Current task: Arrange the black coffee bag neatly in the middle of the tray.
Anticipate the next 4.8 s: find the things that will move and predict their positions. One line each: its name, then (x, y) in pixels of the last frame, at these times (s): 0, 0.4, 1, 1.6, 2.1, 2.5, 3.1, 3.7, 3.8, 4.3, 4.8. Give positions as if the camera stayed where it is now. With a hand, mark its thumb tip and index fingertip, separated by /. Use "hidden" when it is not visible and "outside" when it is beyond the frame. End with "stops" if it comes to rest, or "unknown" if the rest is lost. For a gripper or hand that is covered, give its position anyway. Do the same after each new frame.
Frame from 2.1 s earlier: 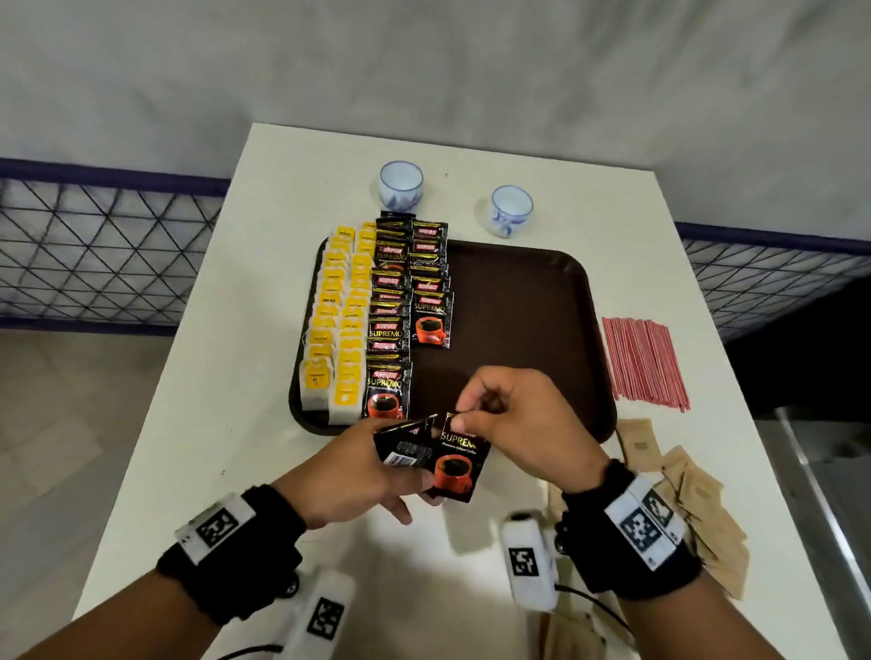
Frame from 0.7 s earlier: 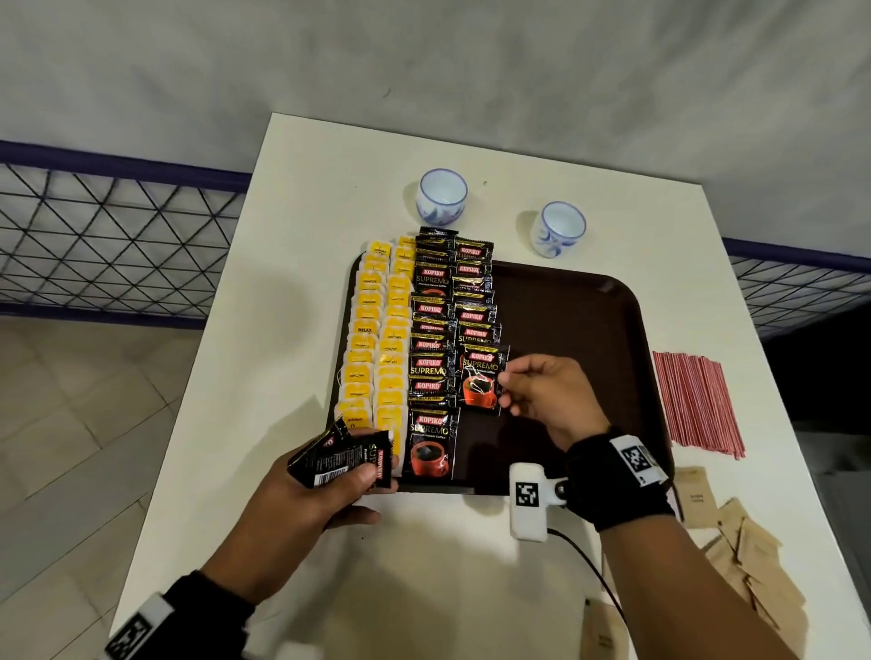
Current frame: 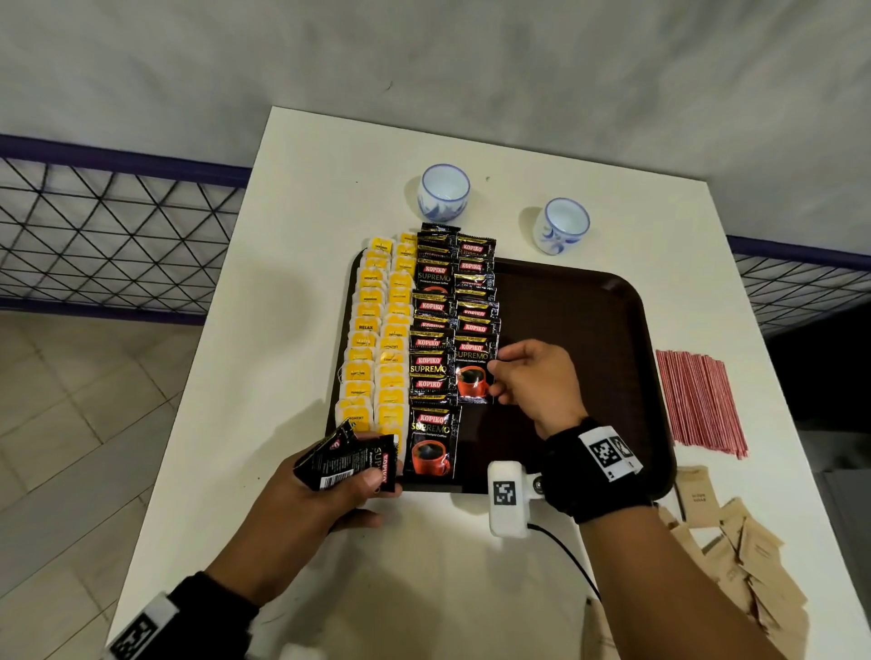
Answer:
black coffee sachet: (362, 463) (369, 462) (437, 418) (436, 430) (492, 412) (466, 430) (482, 395) (474, 392) (474, 393) (481, 381) (481, 381)
black coffee sachet: (328, 457) (334, 456) (383, 414) (377, 415) (401, 422) (405, 413) (356, 429) (363, 448) (363, 449) (423, 436) (475, 458)
black coffee sachet: (325, 456) (332, 454) (381, 412) (375, 414) (398, 421) (402, 412) (354, 428) (361, 446) (362, 448) (418, 439) (425, 450)
left hand: (371, 476)/(382, 438) (382, 473)/(389, 437) (436, 429)/(438, 410) (417, 427)/(401, 422) (454, 435)/(439, 424) (449, 424)/(430, 424) (403, 431)/(387, 437) (410, 456)/(396, 453) (410, 458)/(398, 453) (461, 471)/(458, 426) (466, 474)/(472, 438)
right hand: (493, 364)/(498, 360) (500, 358)/(501, 355) (449, 426)/(451, 414) (473, 400)/(468, 394) (519, 405)/(527, 404) (486, 423)/(492, 427) (502, 388)/(507, 385) (492, 380)/(498, 381) (491, 380)/(497, 382) (450, 427)/(447, 403) (495, 441)/(499, 437)

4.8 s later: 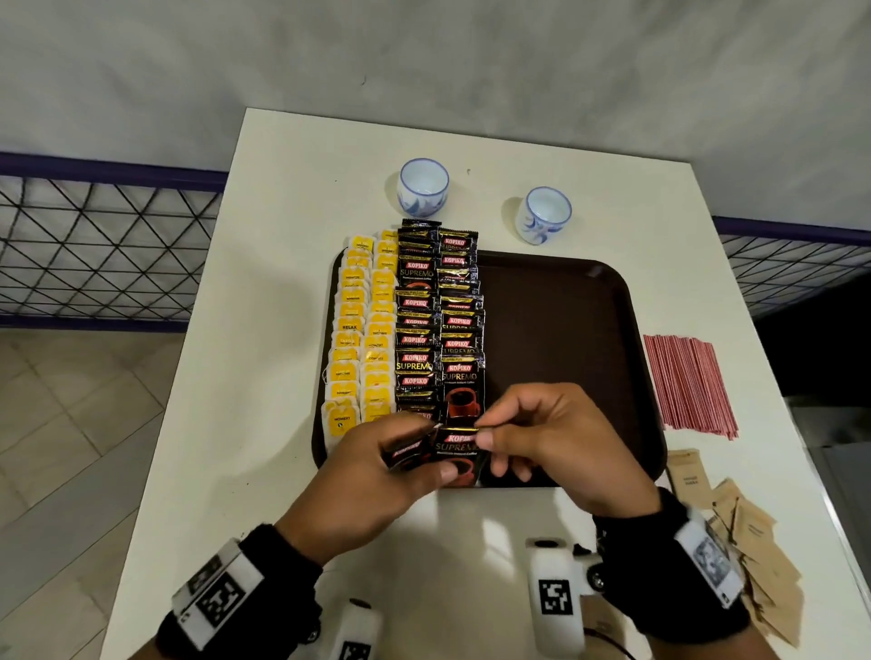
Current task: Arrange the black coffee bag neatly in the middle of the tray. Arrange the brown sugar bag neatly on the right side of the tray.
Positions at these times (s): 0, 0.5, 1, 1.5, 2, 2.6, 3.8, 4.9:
black coffee sachet: (460, 453) (496, 415) (467, 414) (465, 415) (363, 498) stops
black coffee sachet: (408, 448) (382, 452) (362, 466) (391, 466) (435, 465) (477, 443) (376, 569) (376, 569)
left hand: (451, 470)/(456, 433) (419, 452)/(419, 452) (399, 468)/(401, 462) (393, 481)/(405, 451) (445, 481)/(449, 458) (394, 498)/(400, 488) (377, 497)/(383, 496) unknown
right hand: (480, 434)/(484, 430) (516, 413)/(521, 409) (486, 411)/(492, 408) (485, 410)/(492, 406) (465, 455)/(465, 441) (500, 421)/(499, 420) (643, 427)/(637, 407) unknown

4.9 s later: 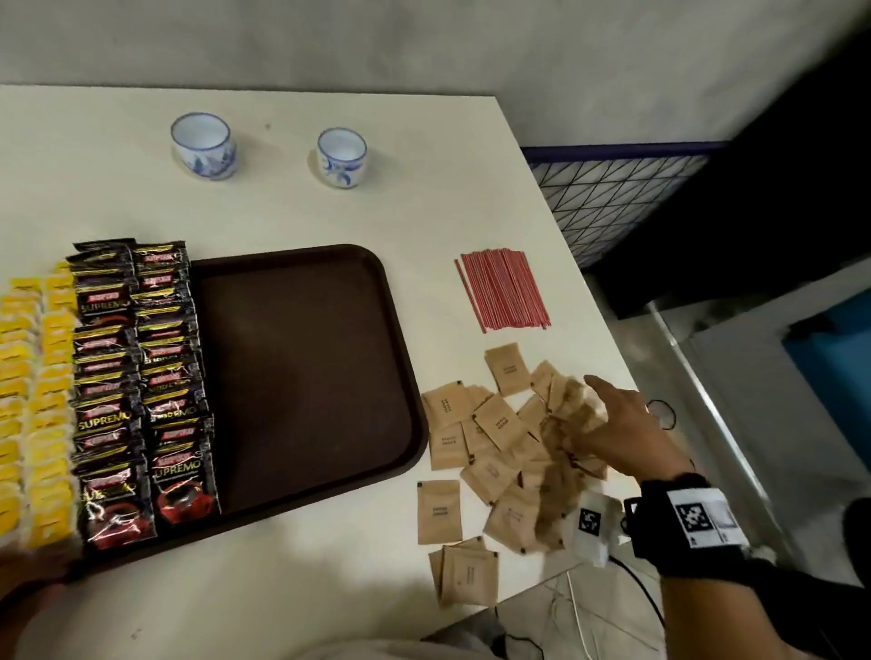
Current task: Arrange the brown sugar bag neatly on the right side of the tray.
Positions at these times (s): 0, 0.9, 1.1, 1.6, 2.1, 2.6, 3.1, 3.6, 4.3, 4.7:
brown sugar packet: hidden hidden hidden hidden (540, 360) (259, 398) (203, 455) (209, 383) (241, 298) (223, 286)
brown sugar packet: hidden hidden hidden hidden (539, 360) (250, 399) (190, 455) (180, 430) (136, 437) (127, 445)
brown sugar packet: hidden hidden hidden hidden (539, 360) (250, 399) (190, 455) (174, 425) (129, 428) (120, 436)
brown sugar packet: hidden hidden hidden hidden (539, 360) (250, 399) (190, 455) (170, 423) (125, 425) (117, 433)
brown sugar packet: hidden hidden hidden hidden (539, 360) (250, 399) (190, 455) (168, 421) (123, 423) (115, 430)

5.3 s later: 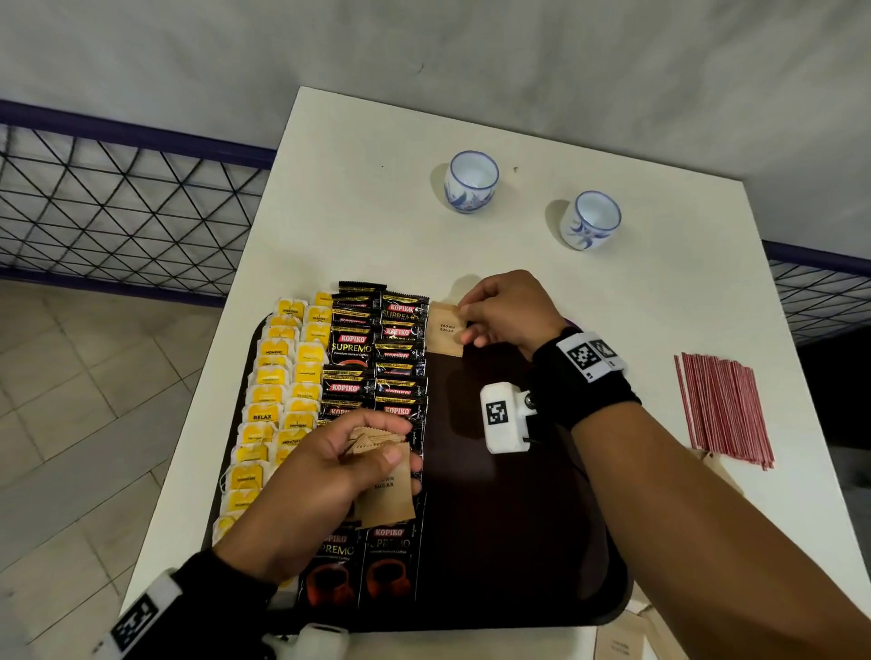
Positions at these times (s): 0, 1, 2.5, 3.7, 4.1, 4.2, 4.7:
brown sugar packet: (385, 487) (398, 468) (459, 351) (449, 345) (455, 332) stops
brown sugar packet: (381, 474) (389, 456) (382, 458) (386, 463) (393, 454) (408, 439) (432, 417)
brown sugar packet: (378, 469) (385, 452) (376, 444) (382, 450) (387, 438) (390, 428) (392, 413)
brown sugar packet: (377, 467) (384, 449) (375, 440) (379, 445) (384, 434) (386, 425) (388, 410)
left hand: (394, 452)/(406, 431) (399, 429)/(411, 411) (399, 431)/(401, 404) (405, 438)/(407, 412) (389, 425)/(413, 398) (392, 416)/(410, 384) (420, 408)/(420, 383)
right hand: (467, 316)/(465, 314) (476, 317)/(474, 312) (474, 338)/(475, 336) (476, 332)/(472, 332) (472, 337)/(474, 339) (452, 359)/(459, 357) (433, 411)/(432, 399)

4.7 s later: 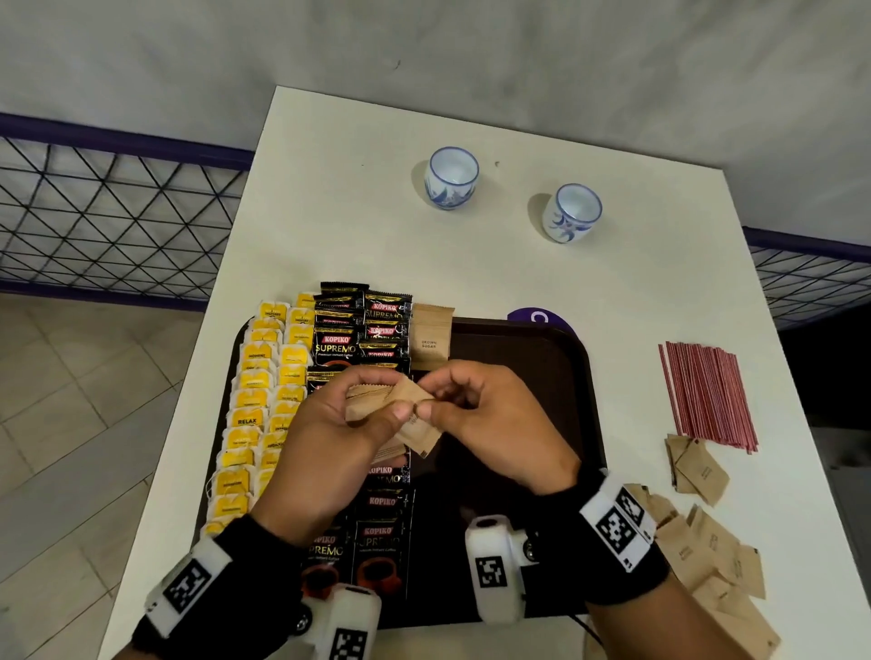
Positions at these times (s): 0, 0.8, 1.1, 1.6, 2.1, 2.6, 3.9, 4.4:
brown sugar packet: (415, 415) (435, 352) (433, 357) (433, 355) (432, 358) (432, 344) stops
brown sugar packet: (376, 412) (363, 438) (366, 443) (369, 445) (383, 436) (410, 406) (434, 367) (432, 357)
brown sugar packet: (372, 410) (360, 435) (363, 440) (366, 443) (375, 439) (373, 417) (365, 431) (375, 417)
left hand: (405, 406)/(404, 382) (378, 400)/(388, 391) (377, 405)/(390, 397) (380, 406)/(393, 398) (371, 450)/(401, 395) (396, 415)/(394, 387) (366, 419)/(375, 406) (376, 415)/(386, 396)
right hand: (417, 409)/(416, 397) (454, 351)/(458, 347) (448, 354)/(454, 354) (459, 354)/(452, 357) (454, 353)/(451, 359) (427, 406)/(428, 395) (461, 369)/(455, 366) (447, 370)/(449, 367)

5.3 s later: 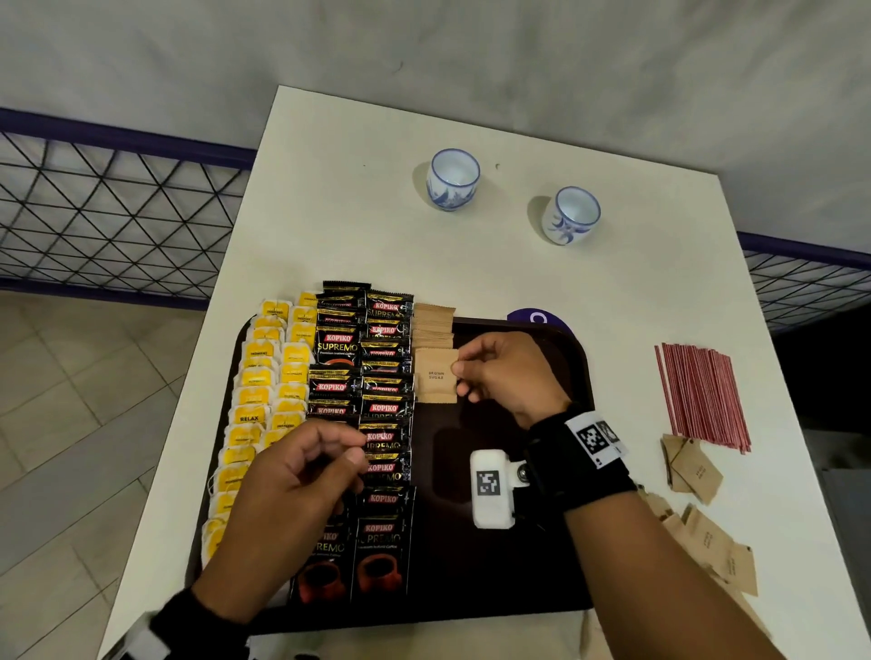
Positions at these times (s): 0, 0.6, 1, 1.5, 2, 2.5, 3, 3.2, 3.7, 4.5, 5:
bunch of brown sugar packets: hidden hidden (716, 645) (732, 648) (717, 642) (712, 639) (713, 612) (747, 617) (791, 588) (440, 462) (393, 454)
left hand: (356, 458)/(368, 447) (411, 492)/(427, 487) (566, 595)/(577, 572) outside outside outside outside outside (676, 635)/(664, 583) (441, 492)/(451, 428) (383, 446)/(394, 418)
right hand: (457, 370)/(459, 365) (546, 398)/(547, 397) (742, 575)/(766, 545) outside/(740, 568) (683, 638)/(712, 567) (676, 642)/(703, 578) (704, 603)/(720, 577) (744, 604)/(762, 583) (774, 569)/(800, 543) (436, 450)/(445, 424) (430, 433)/(429, 413)

